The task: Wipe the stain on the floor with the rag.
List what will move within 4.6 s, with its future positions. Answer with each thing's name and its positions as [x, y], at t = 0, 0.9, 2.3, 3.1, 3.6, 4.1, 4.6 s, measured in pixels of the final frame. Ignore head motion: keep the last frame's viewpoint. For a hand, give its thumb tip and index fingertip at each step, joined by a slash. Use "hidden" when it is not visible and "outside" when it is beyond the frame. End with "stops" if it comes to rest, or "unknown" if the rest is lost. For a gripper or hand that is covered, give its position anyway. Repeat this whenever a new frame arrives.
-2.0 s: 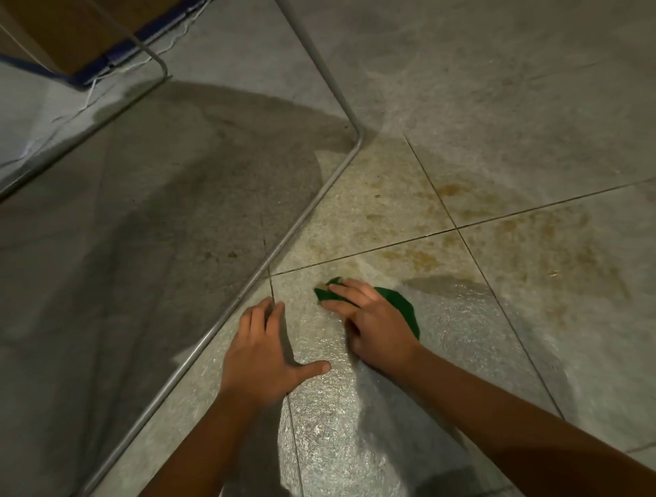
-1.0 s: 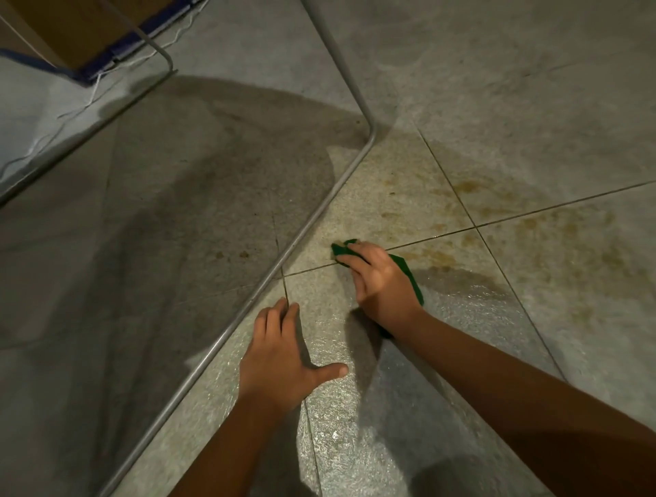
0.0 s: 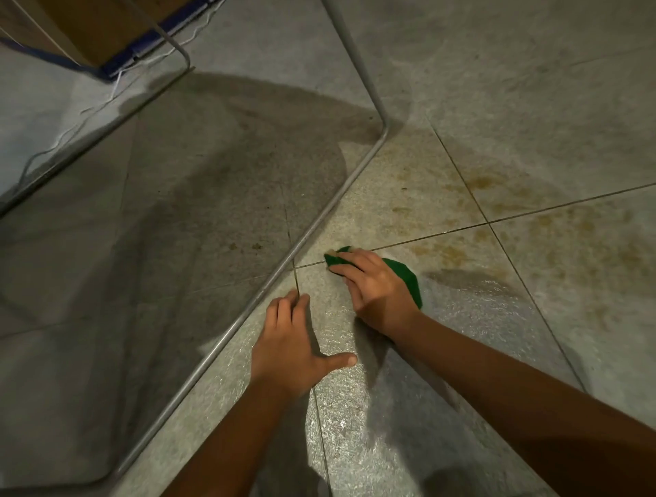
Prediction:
green rag: [382, 279] [393, 276] [395, 260] [427, 276] [423, 285] [466, 301] [514, 315]
left hand: [359, 356]/[305, 283] [371, 340]/[328, 266] [373, 335]/[330, 263] [371, 338]/[327, 265] [370, 337]/[328, 265] [417, 346]/[370, 259] [418, 346]/[371, 258]
right hand: [350, 276]/[337, 267] [364, 293]/[349, 265] [368, 275]/[352, 245] [396, 266]/[386, 247] [395, 275]/[383, 258] [433, 296]/[422, 275] [491, 295]/[480, 274]

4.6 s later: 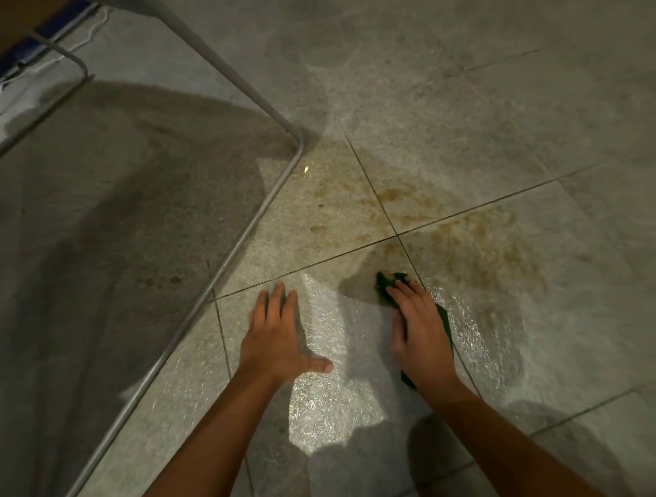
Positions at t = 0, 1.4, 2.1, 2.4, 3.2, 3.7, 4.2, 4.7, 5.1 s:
green rag: [416, 324] [462, 325] [476, 340] [465, 361] [508, 370] [492, 363] [512, 332] [536, 339] [496, 334]
left hand: [335, 364]/[290, 281] [387, 344]/[334, 271] [389, 345]/[333, 273] [391, 344]/[335, 271] [390, 346]/[335, 272] [391, 345]/[337, 271] [392, 327]/[333, 264] stops
right hand: [396, 308]/[389, 287] [440, 304]/[438, 287] [456, 317]/[464, 299] [444, 341]/[441, 317] [497, 354]/[508, 326] [468, 336]/[477, 311] [500, 310]/[518, 288] [525, 312]/[543, 292] [477, 311]/[484, 284]

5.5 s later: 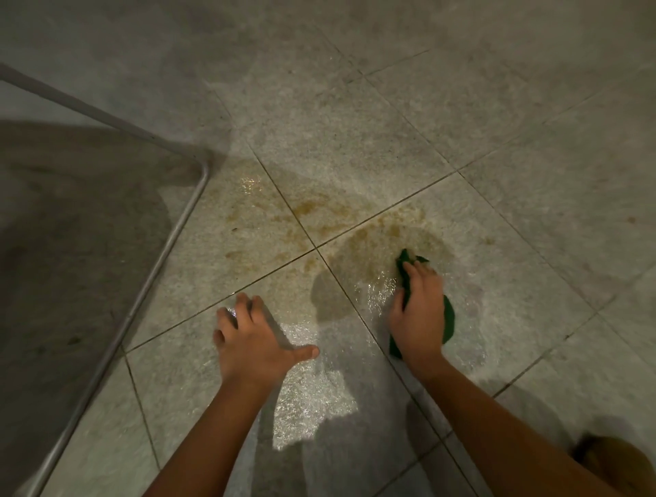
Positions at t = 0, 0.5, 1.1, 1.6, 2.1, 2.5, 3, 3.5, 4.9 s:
green rag: [420, 307] [414, 313] [361, 324] [341, 324] [373, 313] [363, 317] [361, 308] [341, 303] [270, 303]
left hand: [321, 343]/[254, 290] [272, 349]/[209, 293] [270, 358]/[206, 294] [270, 358]/[204, 296] [269, 357]/[203, 296] [270, 359]/[204, 296] [270, 359]/[205, 296] [268, 357]/[204, 296] [228, 360]/[163, 306]
right hand: [398, 289]/[406, 266] [397, 294]/[395, 271] [343, 316]/[353, 285] [333, 302]/[333, 292] [389, 283]/[390, 267] [327, 313]/[345, 291] [345, 313]/[341, 280] [326, 300]/[334, 272] [238, 310]/[237, 296]

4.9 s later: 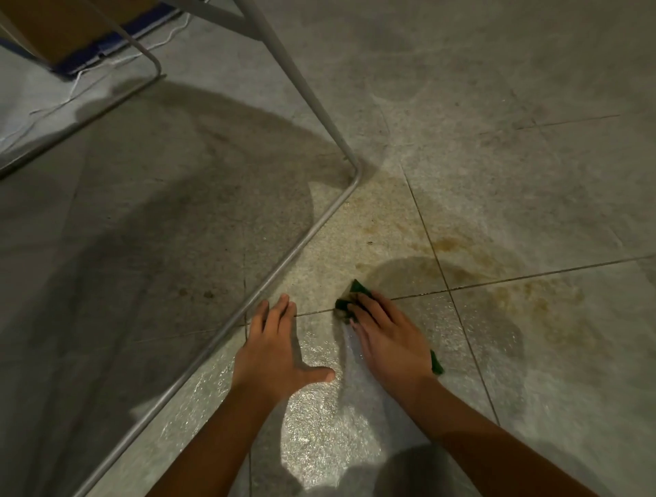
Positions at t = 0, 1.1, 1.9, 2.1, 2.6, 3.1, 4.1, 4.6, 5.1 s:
green rag: [387, 328] [400, 329] [361, 293] [376, 273] [390, 292] [424, 333] [472, 330] [458, 331] [475, 360]
left hand: [337, 371]/[289, 293] [337, 370]/[290, 291] [349, 347]/[307, 272] [350, 349]/[307, 272] [350, 348]/[307, 272] [351, 350]/[308, 272] [361, 351]/[322, 277] [422, 376]/[380, 284] [425, 377]/[381, 283]
right hand: [357, 324]/[353, 307] [375, 329]/[368, 305] [336, 290]/[331, 274] [355, 278]/[353, 249] [363, 287]/[359, 270] [399, 323]/[398, 299] [446, 314]/[439, 295] [429, 321]/[425, 302] [451, 346]/[448, 319]

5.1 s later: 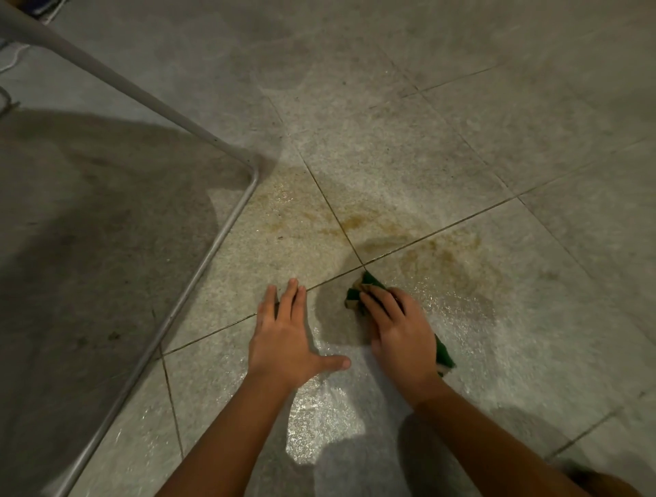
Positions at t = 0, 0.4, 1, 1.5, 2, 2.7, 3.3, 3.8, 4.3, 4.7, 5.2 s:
green rag: [398, 325] [451, 315] [468, 318] [433, 323] [518, 351] [516, 331] [528, 337] [482, 310] [477, 292] [479, 313] [425, 307]
left hand: [352, 355]/[296, 276] [353, 358]/[297, 277] [354, 358]/[298, 276] [356, 356]/[298, 275] [392, 328]/[338, 260] [398, 337]/[335, 262] [400, 337]/[335, 262] [401, 336]/[335, 261] [385, 330]/[334, 261] [352, 323]/[298, 257] [352, 324]/[296, 258]
right hand: [374, 318]/[368, 293] [429, 298]/[426, 280] [448, 303]/[443, 282] [411, 311]/[402, 291] [499, 321]/[499, 306] [507, 303]/[516, 289] [525, 311]/[534, 293] [472, 288]/[474, 269] [471, 268]/[476, 253] [476, 294]/[472, 275] [417, 295]/[411, 277]

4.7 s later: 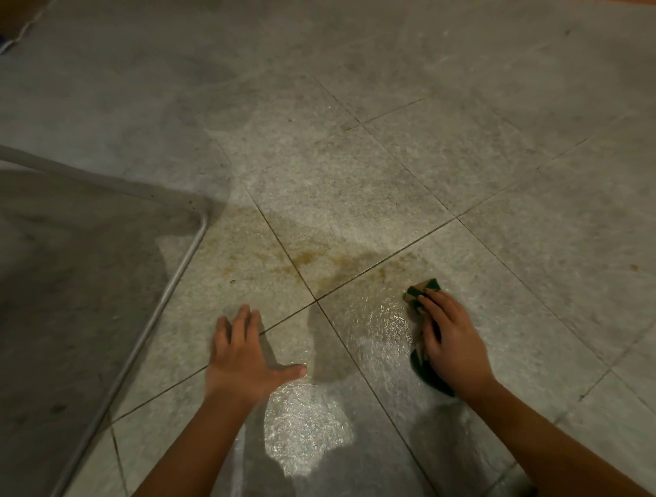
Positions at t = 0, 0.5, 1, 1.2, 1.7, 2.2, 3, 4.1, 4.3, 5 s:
green rag: [430, 336] [379, 336] [359, 317] [357, 326] [370, 306] [357, 304] [364, 303] [337, 297] [305, 283] [271, 287]
left hand: [308, 362]/[251, 300] [309, 363]/[250, 301] [308, 364]/[248, 304] [311, 359]/[251, 307] [318, 356]/[244, 308] [318, 355]/[244, 308] [317, 357]/[244, 309] [269, 349]/[197, 310] stops
right hand: [425, 318]/[421, 298] [369, 326]/[364, 307] [346, 299]/[342, 288] [343, 316]/[335, 304] [356, 290]/[352, 273] [345, 286]/[341, 275] [350, 290]/[347, 272] [326, 286]/[320, 267] [295, 271]/[291, 254] [257, 270]/[257, 262]

